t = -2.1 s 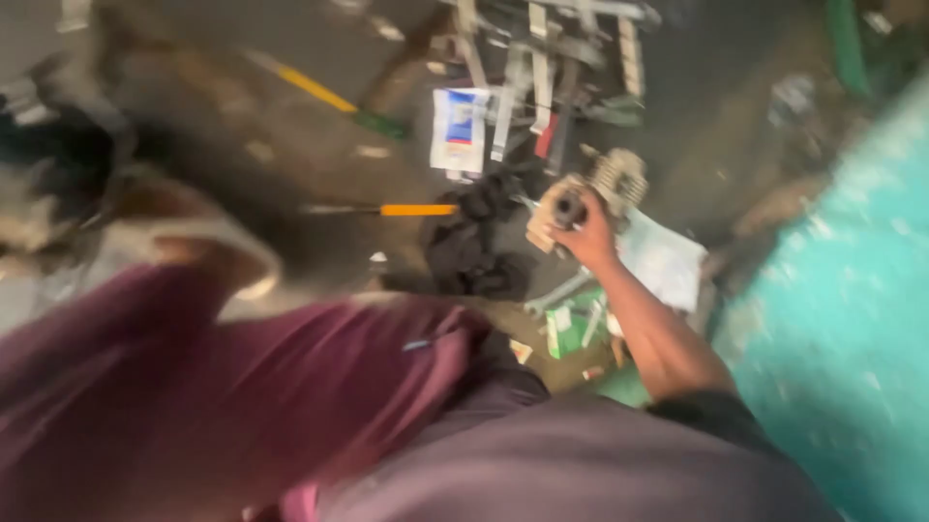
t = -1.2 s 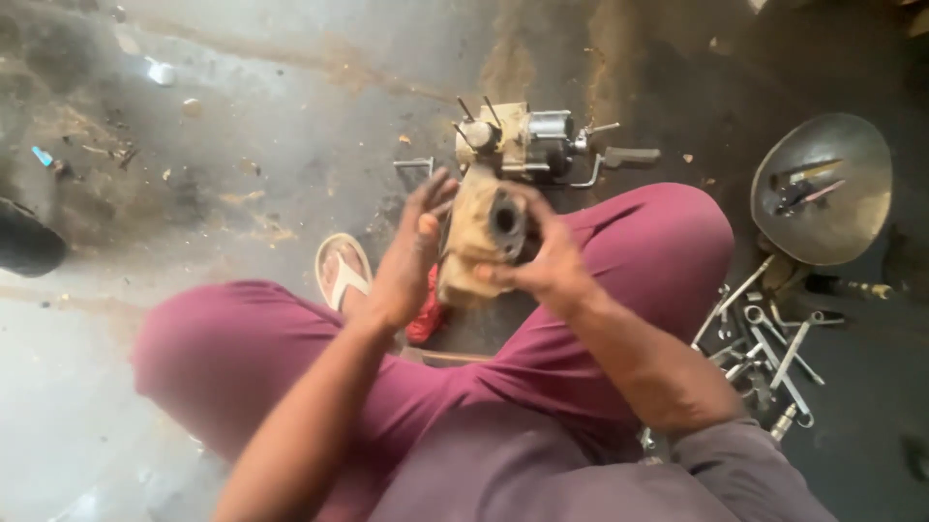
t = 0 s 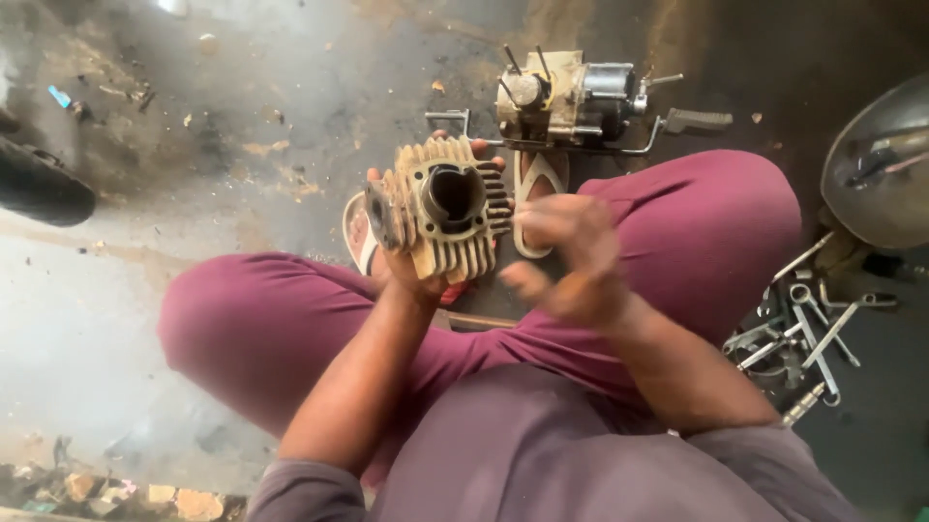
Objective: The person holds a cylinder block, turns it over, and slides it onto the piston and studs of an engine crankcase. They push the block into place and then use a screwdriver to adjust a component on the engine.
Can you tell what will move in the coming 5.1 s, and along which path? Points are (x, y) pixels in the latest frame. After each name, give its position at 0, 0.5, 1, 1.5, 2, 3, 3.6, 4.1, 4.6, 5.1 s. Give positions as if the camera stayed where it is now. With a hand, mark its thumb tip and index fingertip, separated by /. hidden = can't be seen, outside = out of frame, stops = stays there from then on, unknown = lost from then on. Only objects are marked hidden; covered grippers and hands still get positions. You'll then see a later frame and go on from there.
finned cylinder block: (443, 207) (492, 170) (511, 167) (496, 185) (498, 181) (507, 184) (511, 187) (510, 186) (503, 198) (502, 180)
left hand: (374, 168)/(452, 127) (373, 155)/(450, 128) (494, 151)/(475, 125) (485, 192)/(444, 139) (481, 187)/(450, 144) (472, 182)/(464, 147) (468, 183)/(462, 149) (471, 184)/(465, 152) (476, 201)/(453, 165) (473, 170)/(451, 133)
right hand: (544, 238)/(539, 212) (493, 223)/(543, 157) (572, 167)/(562, 136) (537, 189)/(543, 155) (558, 175)/(551, 152) (571, 200)/(565, 165) (573, 204)/(571, 164) (568, 206)/(563, 168) (542, 218)/(546, 175) (535, 202)/(553, 156)

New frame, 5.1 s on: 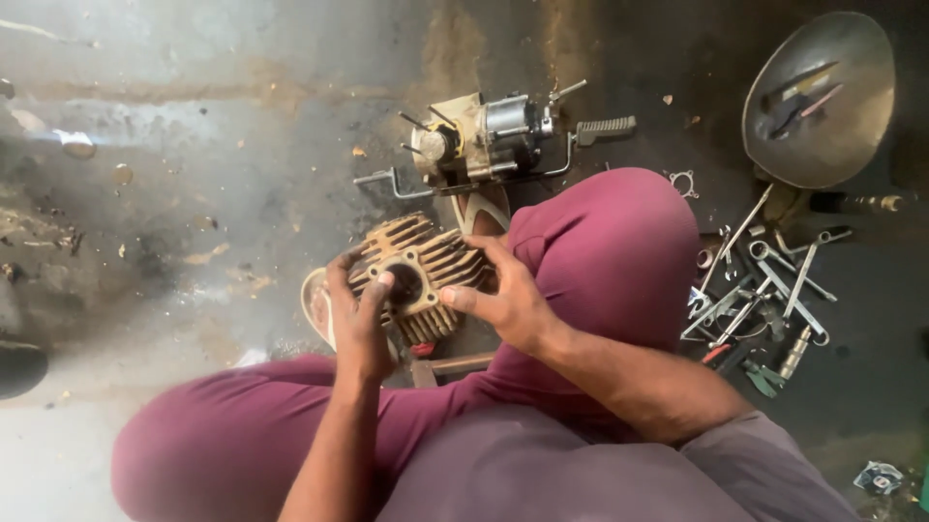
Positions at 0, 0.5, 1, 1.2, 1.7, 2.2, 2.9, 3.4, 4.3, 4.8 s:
finned cylinder block: (417, 278) (416, 280) (416, 281) (414, 282) (415, 279) (416, 283) (411, 284) (377, 280) (329, 304) (324, 251)
engine crankcase with piston and studs: (476, 139) (476, 139) (476, 139) (476, 139) (476, 139) (476, 139) (476, 139) (476, 139) (500, 154) (486, 180)
left hand: (386, 280)/(360, 248) (385, 281)/(364, 252) (384, 282)/(360, 256) (382, 281)/(360, 256) (390, 281)/(360, 256) (375, 288)/(368, 262) (394, 297)/(356, 254) (349, 289)/(339, 262) (272, 348)/(275, 326) (280, 261)/(302, 240)
right hand: (447, 295)/(456, 241) (450, 293)/(457, 243) (447, 295)/(456, 244) (446, 296)/(453, 245) (445, 293)/(445, 248) (452, 290)/(449, 247) (450, 308)/(450, 242) (577, 280)/(566, 245) (612, 162)/(615, 120) (603, 215)/(610, 185)

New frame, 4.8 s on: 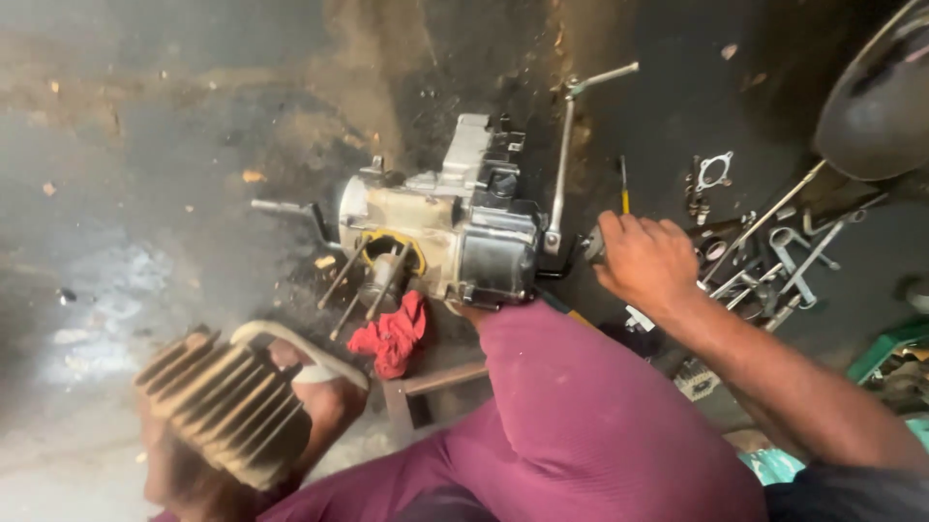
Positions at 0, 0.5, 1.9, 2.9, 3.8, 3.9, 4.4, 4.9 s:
finned cylinder block: (225, 406) (233, 440) (308, 459) (387, 490) (370, 470) (372, 446) (351, 416) (350, 411)
engine crankcase with piston and studs: (443, 232) (434, 253) stops
left hand: (157, 461)/(187, 397) (151, 440)/(203, 387) (265, 483)/(264, 420) (392, 475)/(450, 476) (339, 500)/(356, 407) (333, 476)/(356, 403) (296, 415)/(332, 388) (292, 392)/(351, 365)
right hand: (595, 270)/(607, 236) (581, 264)/(593, 250) (490, 324)/(473, 293) (414, 490)/(349, 410) (430, 471)/(349, 406) (429, 438)/(356, 381) (413, 287)/(395, 264) (405, 323)/(385, 302)

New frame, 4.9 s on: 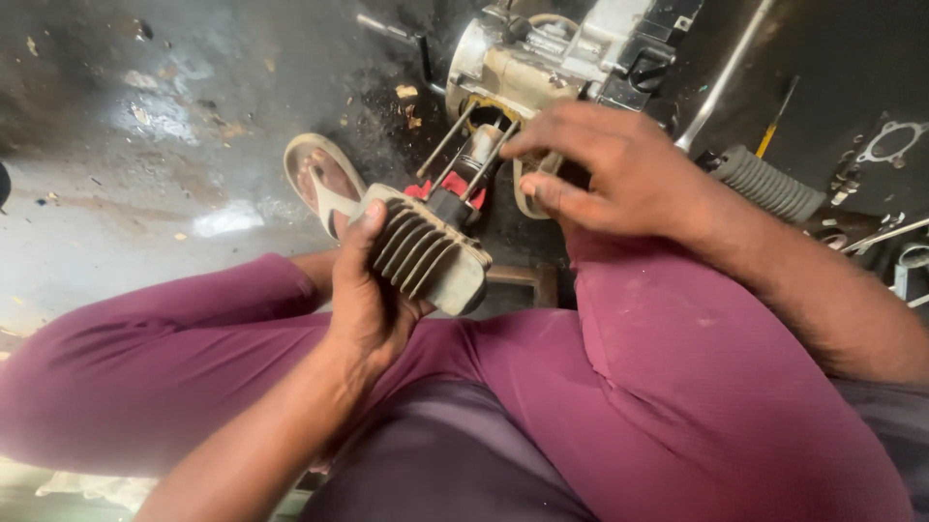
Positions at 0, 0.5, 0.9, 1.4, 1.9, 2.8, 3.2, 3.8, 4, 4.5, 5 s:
finned cylinder block: (421, 249) (426, 247) (426, 247) (422, 236) (432, 233) (446, 227) (442, 223) (429, 249) (426, 250) (435, 253) (427, 245)
left hand: (370, 202)/(431, 197) (386, 204)/(432, 208) (399, 219)/(387, 193) (393, 203)/(380, 184) (414, 215)/(390, 197) (366, 205)/(411, 159) (378, 198)/(397, 163) (357, 194)/(389, 179) (353, 195)/(391, 198) (349, 194)/(404, 173) (333, 158)/(406, 149)
right hand: (530, 176)/(515, 139) (516, 250)/(502, 226) (500, 323)/(470, 227) (474, 321)/(474, 226) (459, 312)/(505, 244) (468, 290)/(486, 228) (464, 293)/(486, 224) (448, 303)/(466, 240) (449, 292)/(479, 234) (419, 295)/(456, 214) (420, 290)/(437, 222)

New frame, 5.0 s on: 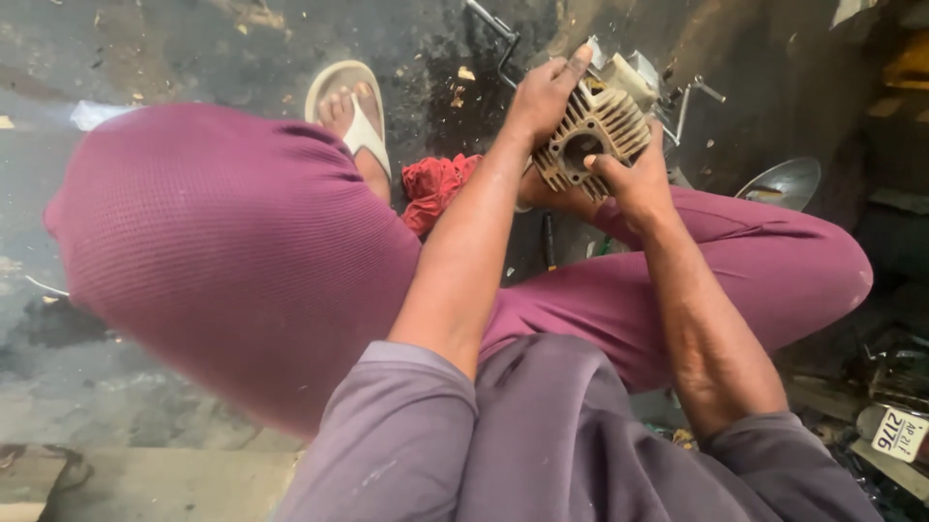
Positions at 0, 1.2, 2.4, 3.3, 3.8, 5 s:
finned cylinder block: (592, 139) (595, 148) (616, 132) (619, 127) (590, 133) (534, 156)
left hand: (584, 51)/(579, 84) (587, 31)/(597, 92) (619, 49)/(614, 97) (618, 61)/(599, 82) (577, 74)/(565, 98) (542, 125)/(538, 144)
right hand: (595, 160)/(624, 117) (600, 176)/(635, 121) (624, 156)/(656, 100) (625, 149)/(670, 90) (779, 141)/(783, 84) (613, 123)/(609, 113)

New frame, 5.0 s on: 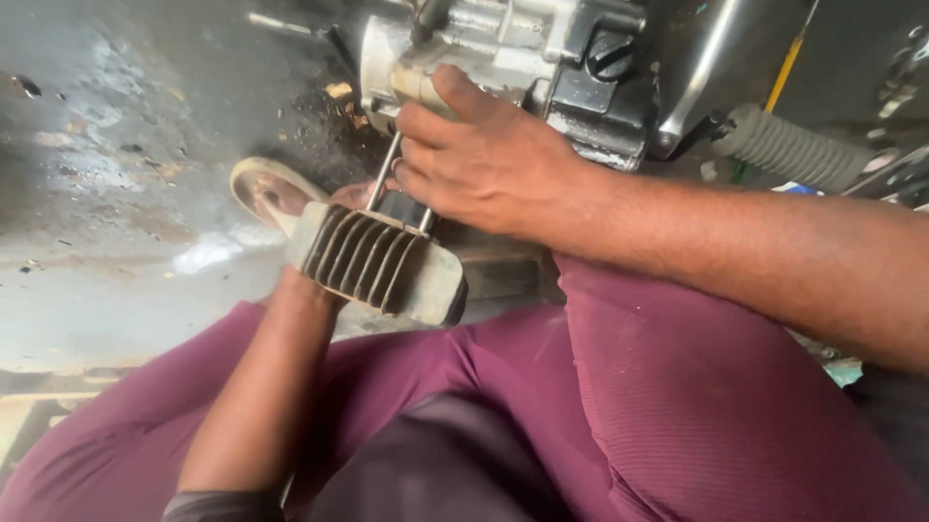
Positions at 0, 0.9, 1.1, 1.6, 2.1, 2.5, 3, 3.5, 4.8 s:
finned cylinder block: (377, 264) (382, 283) (373, 287) (376, 281) (383, 259) (391, 251) (402, 231) (407, 234) (405, 240)
left hand: (374, 187)/(398, 193) (370, 206)/(401, 213) (358, 228)/(387, 234) (339, 226)/(371, 229) (358, 170)/(400, 170) (362, 169)/(408, 162) (308, 225)/(372, 127) (349, 258)/(378, 136) (341, 261)/(391, 169)
right hand: (433, 181)/(419, 160) (441, 179)/(462, 157) (449, 154)/(462, 146) (438, 157)/(448, 137) (439, 155)/(454, 136) (435, 158)/(452, 152) (445, 162)/(445, 150) (460, 163)/(468, 159) (465, 166)/(464, 157)

